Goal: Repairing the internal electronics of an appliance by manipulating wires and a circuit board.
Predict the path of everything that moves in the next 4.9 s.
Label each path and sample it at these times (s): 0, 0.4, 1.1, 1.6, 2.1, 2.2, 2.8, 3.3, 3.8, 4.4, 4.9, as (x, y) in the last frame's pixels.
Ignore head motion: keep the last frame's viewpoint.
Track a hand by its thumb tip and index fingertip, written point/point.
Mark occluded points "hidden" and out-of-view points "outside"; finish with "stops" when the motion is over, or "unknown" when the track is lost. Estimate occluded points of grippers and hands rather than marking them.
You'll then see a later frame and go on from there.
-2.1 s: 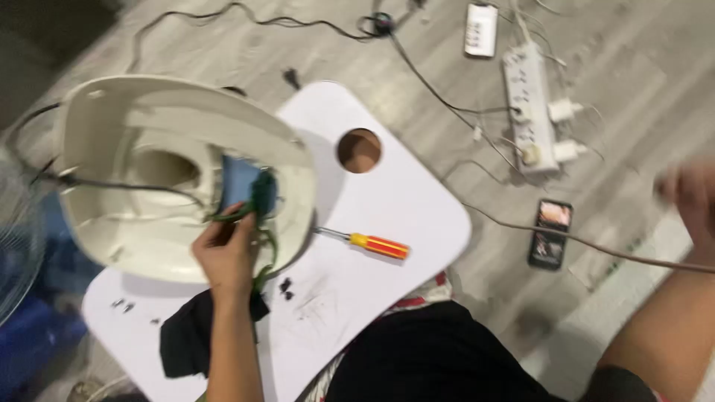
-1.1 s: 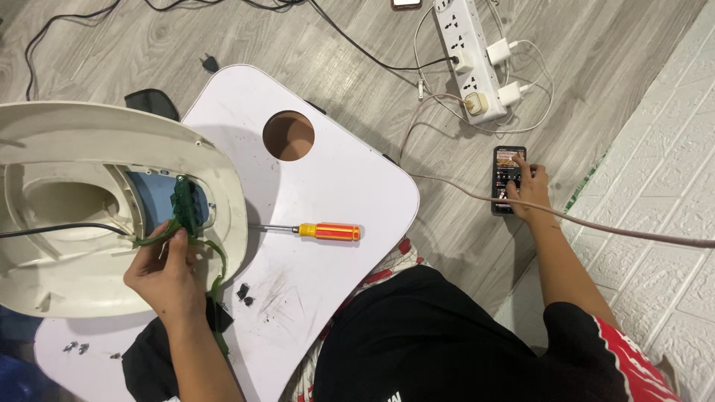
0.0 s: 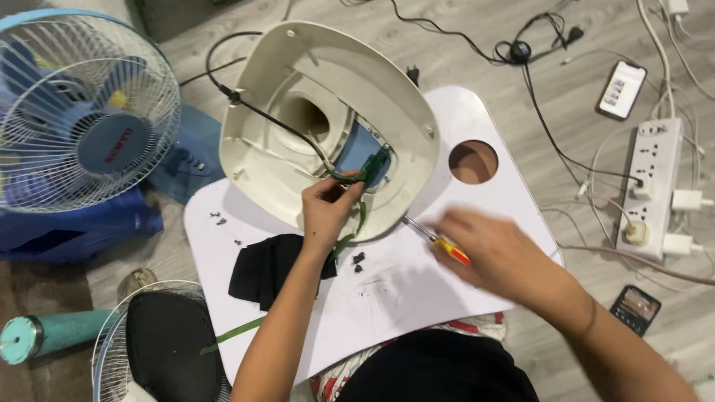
green ribbon strip: (351, 232) (360, 223) (361, 219) (364, 212) (362, 216) (361, 217) (362, 220) stops
green circuit board with wires: (375, 168) (370, 173) (369, 177) (369, 177) (371, 178) (370, 179) (373, 179) (372, 182) stops
left hand: (367, 187)/(360, 173) (367, 188)/(363, 175) (366, 188)/(363, 183) (364, 186)/(361, 181) (363, 188)/(355, 174) (366, 188)/(358, 174) (367, 192)/(361, 180) (368, 192)/(361, 183) (368, 194)/(364, 192) (367, 196)/(360, 195) (369, 201)/(363, 198)
right hand: (435, 252)/(434, 235) (372, 185)/(369, 170) (368, 171)/(364, 165) (369, 171)/(366, 167) (367, 177)/(367, 160) (368, 176)/(367, 161) (371, 180)/(368, 174) (373, 180)/(371, 176) (370, 183)/(370, 178) (369, 180)/(376, 184) (370, 181)/(370, 178)

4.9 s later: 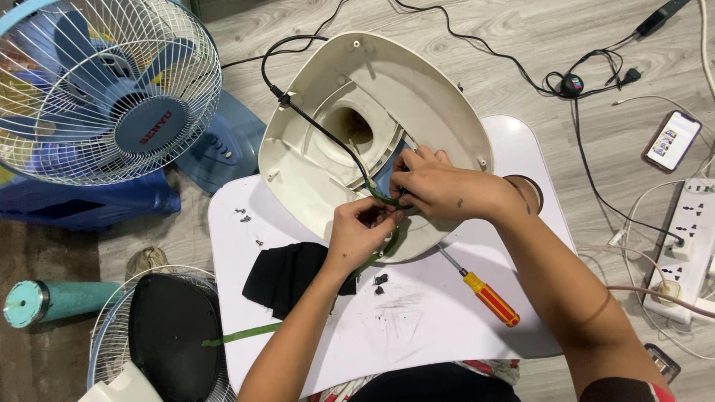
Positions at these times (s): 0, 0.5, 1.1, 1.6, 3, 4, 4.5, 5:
green ribbon strip: (389, 241) (389, 241) (385, 235) (386, 233) (245, 344) (263, 331) (273, 330) (331, 282)
green circuit board with wires: (400, 201) (401, 200) (397, 194) (397, 193) (391, 198) (398, 188) (402, 191) (418, 181)
left hand: (399, 219)/(394, 215) (397, 217)/(391, 215) (384, 196)/(385, 199) (388, 191)/(387, 188) (381, 180)/(378, 184) (400, 198)/(393, 188) (403, 191)/(398, 178) (402, 192)/(394, 174)
right hand: (404, 198)/(403, 195) (404, 202)/(403, 196) (400, 205)/(404, 193) (402, 202)/(406, 194) (404, 184)/(392, 190) (405, 200)/(414, 188) (425, 198)/(426, 180) (454, 202)/(474, 187)

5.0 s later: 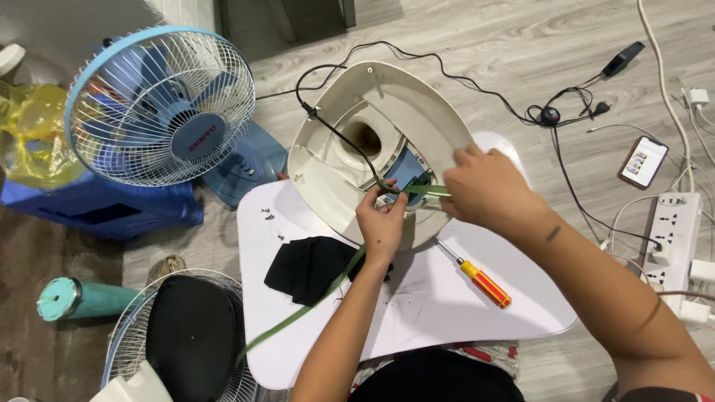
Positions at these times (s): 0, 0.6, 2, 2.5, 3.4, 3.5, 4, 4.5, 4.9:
green ribbon strip: (341, 277) (437, 233) (364, 312) (366, 307) (370, 290) (370, 291) (378, 284) stops
green circuit board with wires: (417, 188) (421, 186) (406, 188) (406, 186) (402, 190) (401, 191) (399, 190) (404, 192) (406, 192)
left hand: (403, 197)/(396, 182) (405, 197)/(400, 183) (396, 204)/(396, 201) (395, 202)/(397, 201) (387, 192)/(388, 193) (387, 187)/(389, 189) (382, 176)/(382, 178) (390, 203)/(386, 196) (398, 191)/(390, 184)
right hand: (448, 203)/(464, 190) (499, 357)/(507, 352) (407, 193)/(400, 175) (405, 188)/(407, 182) (404, 189)/(401, 184) (403, 190)/(401, 186) (391, 182)/(395, 180) (396, 173)/(400, 168) (395, 172)/(396, 164)

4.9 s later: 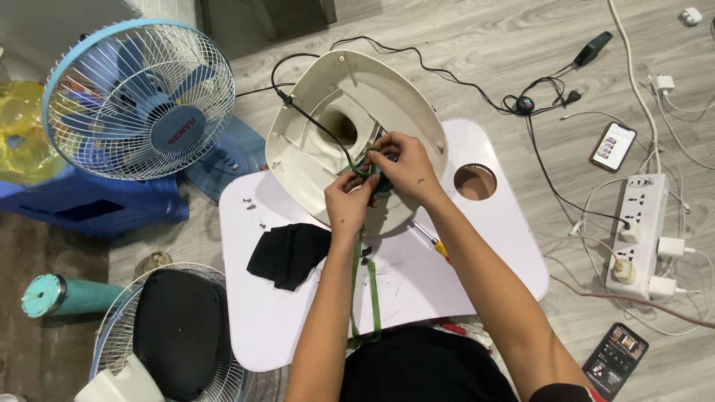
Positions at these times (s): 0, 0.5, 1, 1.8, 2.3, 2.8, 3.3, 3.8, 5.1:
green ribbon strip: (357, 268) (372, 236) (427, 160) (397, 278) (362, 274) (350, 271) (331, 279) (341, 271) (357, 261)
left hand: (375, 177)/(368, 171) (376, 174)/(363, 168) (374, 176)/(362, 169) (361, 209)/(364, 200) (361, 301)/(364, 282) (329, 358)/(333, 355) outside (256, 380)/(269, 376) (373, 192)/(368, 190)
right hand: (371, 158)/(372, 151) (393, 128)/(402, 106) (462, 156)/(490, 127) outside outside outside (392, 300)/(369, 274) (387, 190)/(376, 174) (379, 184)/(378, 179)

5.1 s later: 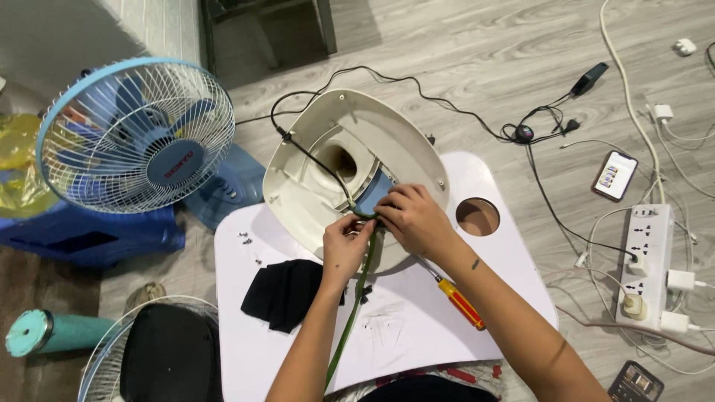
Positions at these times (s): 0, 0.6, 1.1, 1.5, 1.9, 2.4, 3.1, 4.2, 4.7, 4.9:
green ribbon strip: (357, 293) (345, 300) (335, 316) (335, 301) (346, 296) (355, 288) (348, 289) (360, 261) (305, 319) (306, 319)
left hand: (373, 222)/(369, 219) (364, 226)/(368, 221) (370, 243)/(371, 239) (362, 233)/(363, 212) (356, 213)/(367, 210) (361, 205)/(363, 209) (355, 210)/(362, 207) (369, 208)/(359, 174) outside (186, 382)/(180, 378)
right hand: (379, 215)/(379, 210) (372, 217)/(374, 211) (369, 215)/(373, 212) (368, 218)/(365, 203) (378, 214)/(379, 212) (373, 206)/(376, 208) (373, 211)/(371, 198) (388, 247)/(384, 228) (384, 247)/(373, 241) (380, 248)/(374, 246)

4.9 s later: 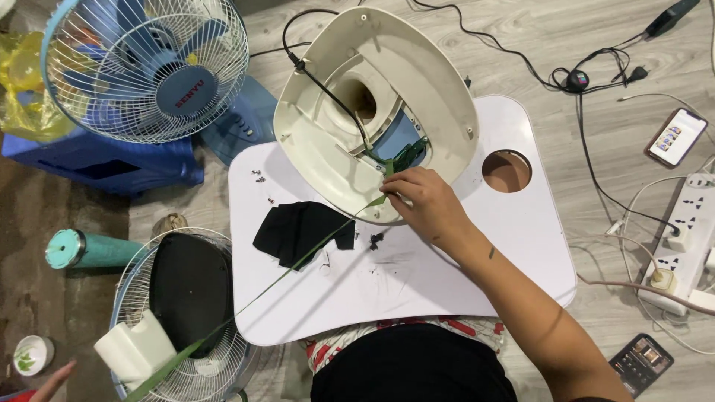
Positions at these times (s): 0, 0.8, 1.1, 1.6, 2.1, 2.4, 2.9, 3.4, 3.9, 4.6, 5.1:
green ribbon strip: (307, 257) (283, 255) (286, 251) (287, 252) (286, 253) (283, 259) (283, 258) (285, 260) (330, 216) (333, 218) (340, 206)
cream plastic fan base: (375, 115) (375, 115) (375, 107) (376, 110) (374, 109) (376, 109) (377, 109) (376, 109) (377, 107) (371, 115) (361, 125)
green circuit board with wires: (410, 154) (409, 149) (398, 154) (394, 161) (393, 161) (391, 162) (390, 159) (390, 165) (389, 164) hidden hidden
left hand: (189, 302)/(184, 298) (393, 167)/(393, 170) (387, 168)/(390, 169) (383, 174)/(385, 173) (380, 170)/(384, 166) (376, 165)/(380, 166) (369, 149)/(372, 151) (359, 154)/(361, 161) (364, 164)/(355, 157) (378, 135)/(380, 134) (373, 134)/(373, 132)
right hand: (390, 192)/(384, 190) (373, 214)/(369, 209) (398, 162)/(390, 145) (390, 156)/(391, 156) (391, 157)/(390, 155) (390, 160)/(387, 152) (387, 167)/(387, 156) (389, 158)/(386, 155) (386, 157)/(387, 158) (381, 165)/(387, 153) (376, 156)/(385, 156)

